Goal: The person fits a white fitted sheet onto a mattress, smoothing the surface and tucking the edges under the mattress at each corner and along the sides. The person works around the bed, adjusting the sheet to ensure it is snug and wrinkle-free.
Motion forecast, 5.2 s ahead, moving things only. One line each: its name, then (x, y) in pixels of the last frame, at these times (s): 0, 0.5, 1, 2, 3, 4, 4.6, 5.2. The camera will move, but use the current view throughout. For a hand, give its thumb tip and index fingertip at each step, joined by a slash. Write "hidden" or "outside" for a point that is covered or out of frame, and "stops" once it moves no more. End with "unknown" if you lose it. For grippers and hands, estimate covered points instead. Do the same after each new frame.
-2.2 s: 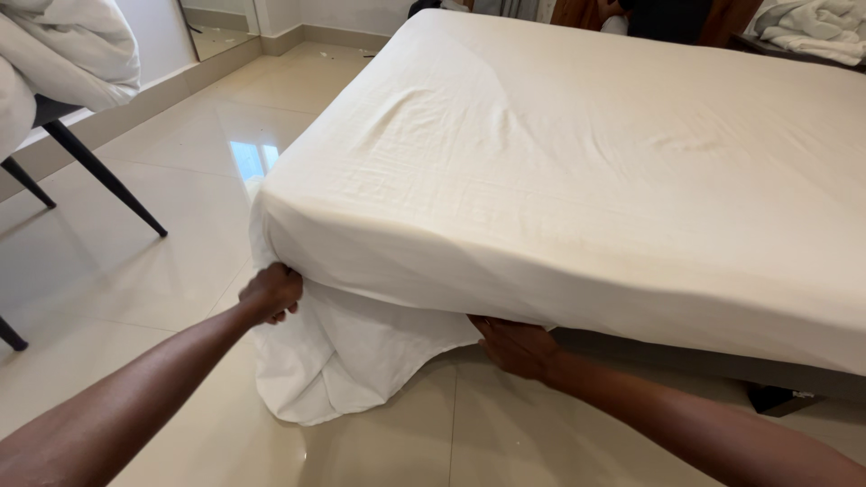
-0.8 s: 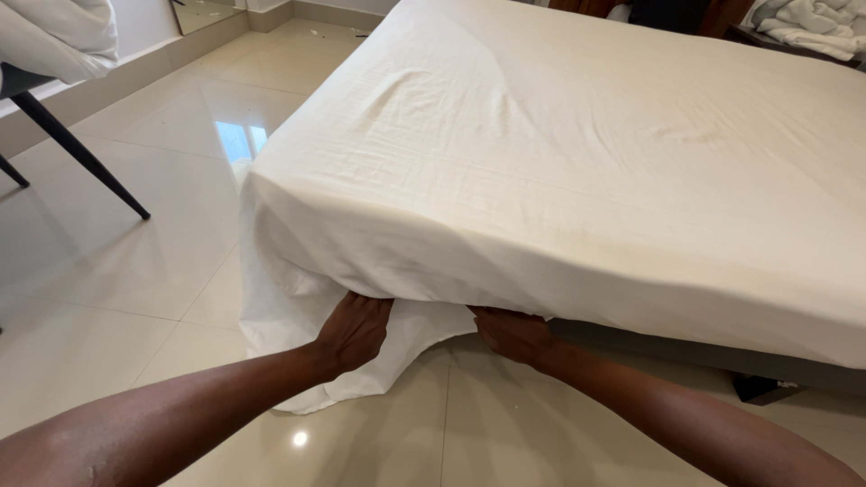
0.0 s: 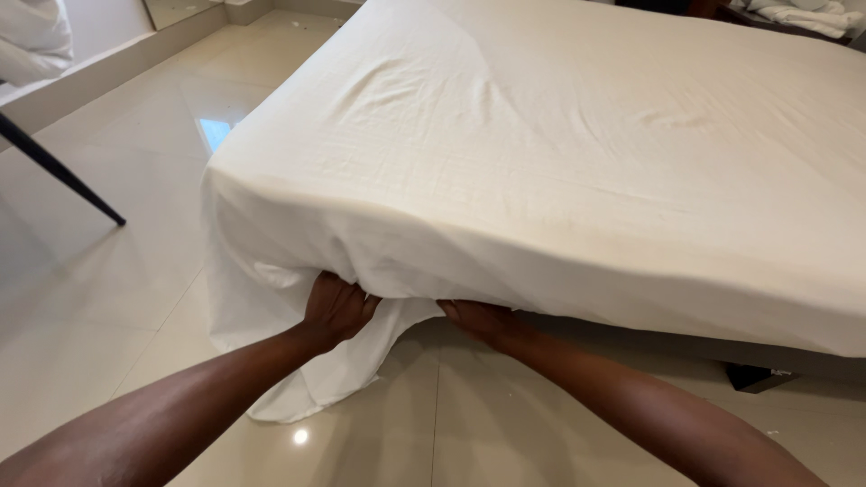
white bed sheet: (525, 162) (521, 159) (525, 158) (525, 159) (506, 151) (532, 159) (537, 165) (522, 168)
left hand: (376, 287)/(362, 290) (353, 287)/(351, 267) (408, 373)/(436, 326) (398, 279)/(392, 253) (395, 276)/(388, 244) (388, 329)/(381, 279) (383, 280)/(371, 261) (356, 227)/(356, 220)
right hand: (441, 300)/(446, 294) (439, 300)/(443, 293) (444, 297)/(446, 288) (449, 299)/(448, 285) (448, 299)/(446, 278) (453, 299)/(446, 277) stops

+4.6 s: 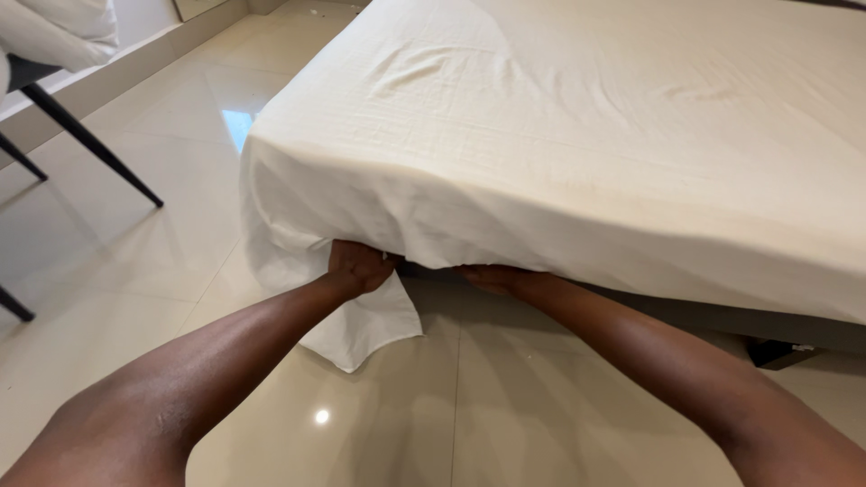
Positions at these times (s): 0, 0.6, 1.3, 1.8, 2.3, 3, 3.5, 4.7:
white bed sheet: (555, 138) (540, 142) (538, 132) (521, 128) (535, 124) (546, 125) (538, 123) (557, 116)
left hand: (398, 257)/(386, 239) (372, 205)/(372, 199) (354, 244)/(341, 232) (330, 293)/(339, 247) (394, 256)/(372, 238) (381, 243)/(379, 236) (384, 239)/(384, 215) (406, 223)/(399, 203)
right hand: (468, 279)/(457, 256) (467, 278)/(454, 253) (467, 322)/(424, 313) (415, 299)/(398, 248) (424, 280)/(436, 266) (425, 283)/(441, 281) (465, 303)/(473, 289) (456, 240)/(478, 241)

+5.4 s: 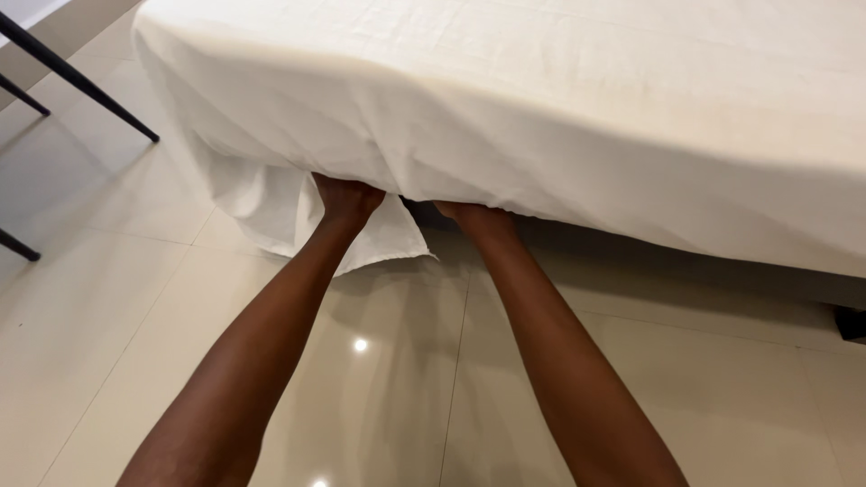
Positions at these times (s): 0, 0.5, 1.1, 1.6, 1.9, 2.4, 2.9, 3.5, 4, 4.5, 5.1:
white bed sheet: (555, 27) (531, 43) (563, 30) (570, 22) (546, 23) (517, 24) (532, 34) (548, 45) (554, 27) (563, 23) (537, 49)
left hand: (382, 157)/(359, 132) (394, 163)/(367, 137) (403, 173)/(377, 142) (294, 319)/(287, 284) (243, 180)/(200, 152) (195, 142)/(177, 166) (198, 149)/(191, 160) (307, 238)/(311, 181) (359, 194)/(344, 173) (335, 184)/(337, 154) (339, 176)/(338, 152)
right hand: (431, 173)/(455, 166) (418, 205)/(441, 176) (457, 227)/(472, 245) (466, 269)/(475, 248) (425, 265)/(442, 249) (418, 262)/(426, 255) (423, 270)/(420, 257) (407, 258)/(391, 209) (417, 239)/(413, 201) (429, 239)/(425, 207) (437, 262)/(428, 221)

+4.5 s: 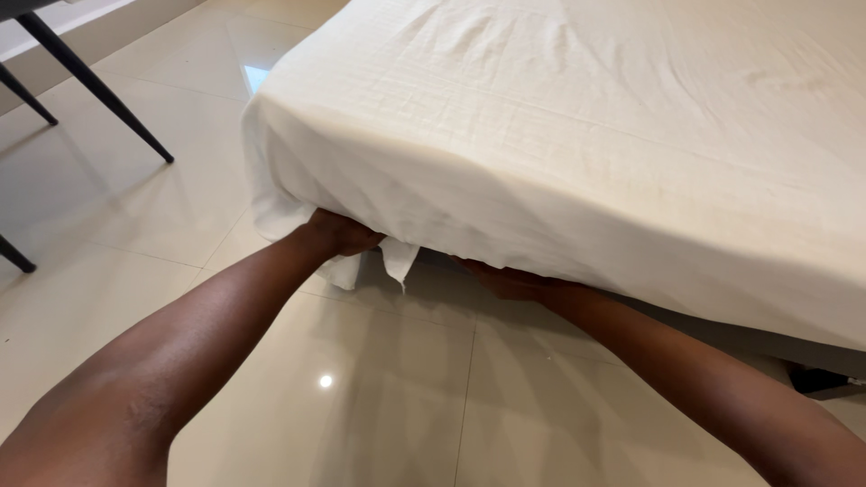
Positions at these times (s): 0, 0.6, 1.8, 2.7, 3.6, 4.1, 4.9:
white bed sheet: (590, 106) (568, 124) (592, 120) (579, 127) (580, 127) (586, 120) (595, 132)
left hand: (395, 231)/(392, 205) (395, 223)/(390, 202) (398, 323)/(393, 261) (415, 284)/(392, 248) (390, 248)/(381, 232) (380, 212)/(365, 193) (396, 357)/(401, 289)
right hand: (474, 278)/(466, 250) (485, 298)/(474, 262) (477, 304)/(484, 294) (476, 303)/(488, 285) (489, 303)/(500, 294) (498, 308)/(502, 293) (505, 309)/(499, 281)

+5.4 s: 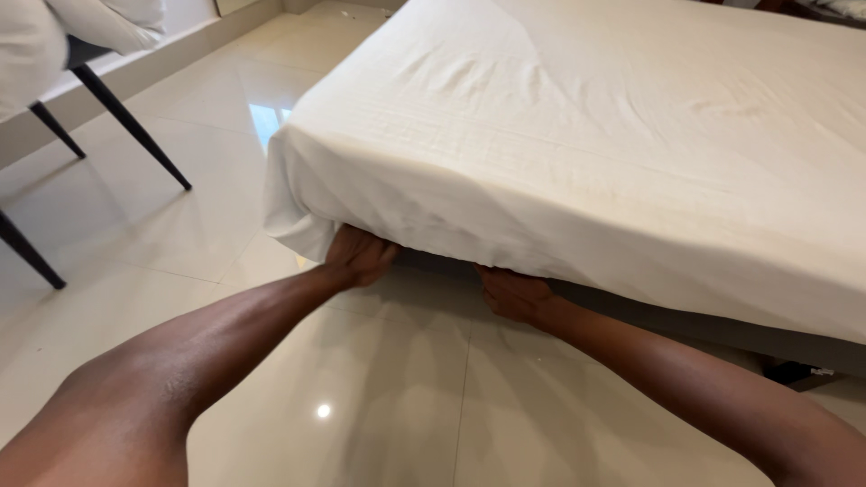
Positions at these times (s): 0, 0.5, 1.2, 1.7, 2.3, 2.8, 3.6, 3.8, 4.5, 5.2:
white bed sheet: (568, 135) (570, 127) (566, 144) (561, 143) (574, 124) (579, 141) (563, 140) (577, 155) (577, 155) (568, 148)
left hand: (396, 244)/(390, 228) (384, 221)/(372, 209) (356, 278)/(339, 254) (308, 185)/(326, 209) (263, 178)/(286, 202) (251, 155)/(289, 155) (282, 310)/(301, 282) (303, 314)/(338, 286) (447, 291)/(459, 270) (383, 115)/(362, 89)
right hand: (494, 294)/(484, 265) (494, 303)/(474, 267) (512, 333)/(482, 308) (466, 314)/(428, 271) (443, 283)/(462, 257) (450, 277)/(465, 258) (472, 311)/(463, 264) (477, 335)/(449, 292) (437, 372)/(440, 365) (603, 151)/(617, 137)

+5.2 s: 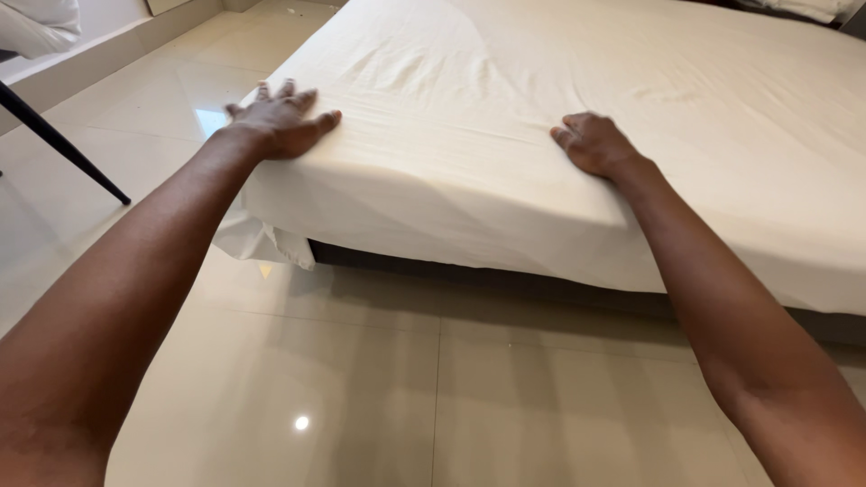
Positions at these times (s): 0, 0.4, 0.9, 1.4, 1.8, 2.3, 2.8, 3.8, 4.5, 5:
white bed sheet: (520, 133) (527, 124) (529, 120) (534, 124) (541, 122) (550, 131) (552, 127) (514, 138) (544, 137) (543, 133)
left hand: (337, 116)/(314, 91) (335, 112)/(295, 83) (319, 103)/(267, 122) (312, 100)/(270, 121) (307, 102)/(265, 122) (297, 102)/(261, 114) (279, 104)/(266, 108) (352, 119)/(339, 98) (326, 108)/(291, 89) (271, 122)/(249, 150)
right hand: (554, 131)/(566, 117) (565, 115)/(566, 113) (486, 142)/(490, 144) (539, 116)/(559, 99) (391, 169)/(406, 121) (542, 80)/(544, 66) (547, 126)/(575, 104) (516, 134)/(529, 113) (762, 191)/(790, 182) (802, 182)/(844, 167)

